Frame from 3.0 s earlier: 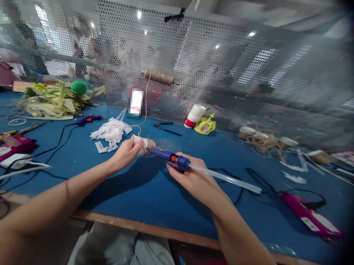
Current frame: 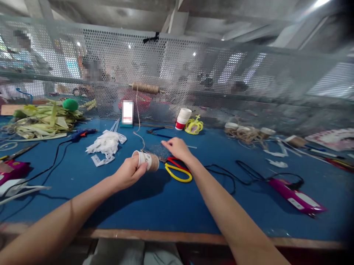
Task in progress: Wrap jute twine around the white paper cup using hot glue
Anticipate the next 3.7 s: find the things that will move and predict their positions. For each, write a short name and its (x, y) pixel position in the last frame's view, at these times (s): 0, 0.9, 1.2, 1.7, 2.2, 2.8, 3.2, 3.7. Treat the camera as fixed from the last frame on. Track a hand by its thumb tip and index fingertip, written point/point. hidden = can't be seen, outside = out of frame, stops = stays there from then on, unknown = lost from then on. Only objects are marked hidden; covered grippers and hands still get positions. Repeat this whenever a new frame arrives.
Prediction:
white paper cup wrapped in twine: (147, 161) (150, 169) (152, 169) (153, 169) (147, 163) (143, 157) (142, 162) (143, 163)
jute twine strand: (139, 127) (147, 134) (145, 136) (143, 136) (140, 133) stops
left hand: (146, 164)/(142, 170) (152, 160)/(149, 168) (153, 163)/(151, 170) (152, 166)/(151, 171) (145, 153)/(147, 159) (138, 143)/(143, 149) (144, 153)/(145, 157) (145, 155)/(144, 160)
right hand: (162, 142)/(164, 149) (154, 147)/(152, 149) (152, 147)/(152, 148) (149, 152)/(148, 154) (152, 145)/(150, 151) (150, 164)/(149, 151) (149, 172)/(148, 160) (176, 146)/(181, 150)

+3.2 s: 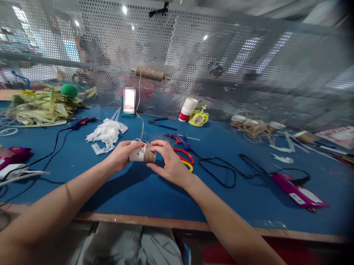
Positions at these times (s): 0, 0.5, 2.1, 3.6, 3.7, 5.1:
white paper cup wrapped in twine: (143, 152) (144, 153) hidden (141, 145) stops
blue hot glue gun: (180, 139) (179, 138) (170, 148) (168, 152) (168, 153) (174, 148)
right hand: (150, 162)/(149, 150) (179, 137)/(183, 141) (166, 155)/(171, 164) (165, 157)/(167, 159) (166, 158)/(167, 161) (170, 155)/(171, 164)

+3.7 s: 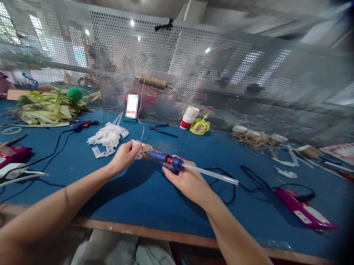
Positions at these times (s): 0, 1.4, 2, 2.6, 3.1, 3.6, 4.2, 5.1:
white paper cup wrapped in twine: (141, 151) (143, 150) (141, 149) (142, 149) (142, 150) (145, 150) (148, 155) (149, 163)
blue hot glue gun: (168, 160) (174, 156) (169, 161) (173, 158) (176, 155) (180, 145) (173, 143) hidden
jute twine strand: (141, 123) (141, 123) (141, 123) (141, 123) (141, 123) (141, 123) (141, 123) (161, 121)
left hand: (142, 143)/(143, 149) (145, 150)/(144, 155) (141, 143)/(142, 149) (143, 145)/(144, 149) (145, 152)/(144, 156) (145, 156)/(144, 158) (148, 161)/(147, 163) (151, 153)/(148, 161)
right hand: (165, 165)/(166, 168) (170, 162)/(170, 172) (166, 166)/(168, 171) (168, 164)/(170, 174) (169, 162)/(174, 174) (172, 150)/(176, 155) (171, 139)/(177, 151) (161, 141)/(159, 143)

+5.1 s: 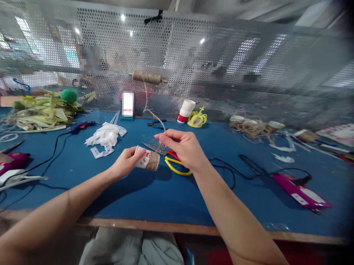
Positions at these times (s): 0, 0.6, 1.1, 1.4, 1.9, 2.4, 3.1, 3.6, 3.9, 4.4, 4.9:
white paper cup wrapped in twine: (148, 159) (151, 161) (151, 159) (145, 152) (142, 148) (147, 148) (142, 152) (142, 152) (142, 151) (140, 148) (140, 148)
blue hot glue gun: hidden hidden (177, 139) (177, 139) (177, 139) (177, 139) (177, 139) (177, 128) (178, 136) (170, 146) (168, 147)
jute twine strand: (155, 116) (152, 119) (145, 122) (137, 118) stops
left hand: (148, 149)/(146, 157) (149, 155)/(151, 162) (146, 156)/(146, 165) (141, 144)/(145, 149) (138, 136)/(143, 142) (143, 146)/(147, 147) (144, 148)/(143, 151) (144, 151)/(143, 154) (144, 154)/(142, 158) (143, 153)/(140, 157) (141, 148)/(141, 152)
right hand: (157, 136)/(155, 138) (155, 136)/(152, 136) (147, 143)/(146, 146) (150, 138)/(149, 143) (145, 153)/(146, 138) (155, 154)/(156, 142) (181, 134)/(182, 137) (179, 138)/(179, 137) (172, 145)/(172, 148) (165, 155)/(170, 162) (165, 156)/(170, 162)

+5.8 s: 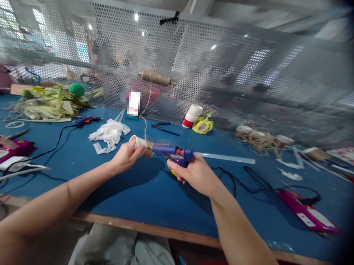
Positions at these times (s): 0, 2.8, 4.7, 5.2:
right hand: (168, 161)/(171, 169) (169, 162)/(175, 174) (169, 166)/(175, 176) (171, 159)/(178, 170)

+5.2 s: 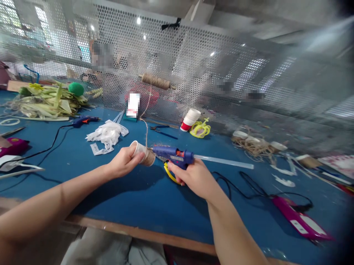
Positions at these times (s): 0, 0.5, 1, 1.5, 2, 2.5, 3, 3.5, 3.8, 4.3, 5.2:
white paper cup wrapped in twine: (142, 152) (143, 152) (143, 153) (145, 155) (151, 164) (151, 164) (145, 155) (144, 151) (145, 152) (146, 157) (148, 164)
blue hot glue gun: (175, 155) (181, 140) (168, 145) (170, 145) (172, 145) stops
jute twine strand: (144, 121) (144, 121) (144, 121) (161, 115) (157, 120) (155, 122) (144, 120) (144, 120) (144, 120) (148, 121) (151, 120)
right hand: (169, 162)/(175, 174) (176, 143)/(179, 148) (167, 139)/(170, 147) (157, 143)/(160, 149) (154, 145)/(156, 149) (151, 148)/(152, 153) (161, 140)/(156, 144) (149, 159)/(150, 145) (151, 156)/(153, 145) (149, 154)/(149, 150) (174, 150)/(177, 153)

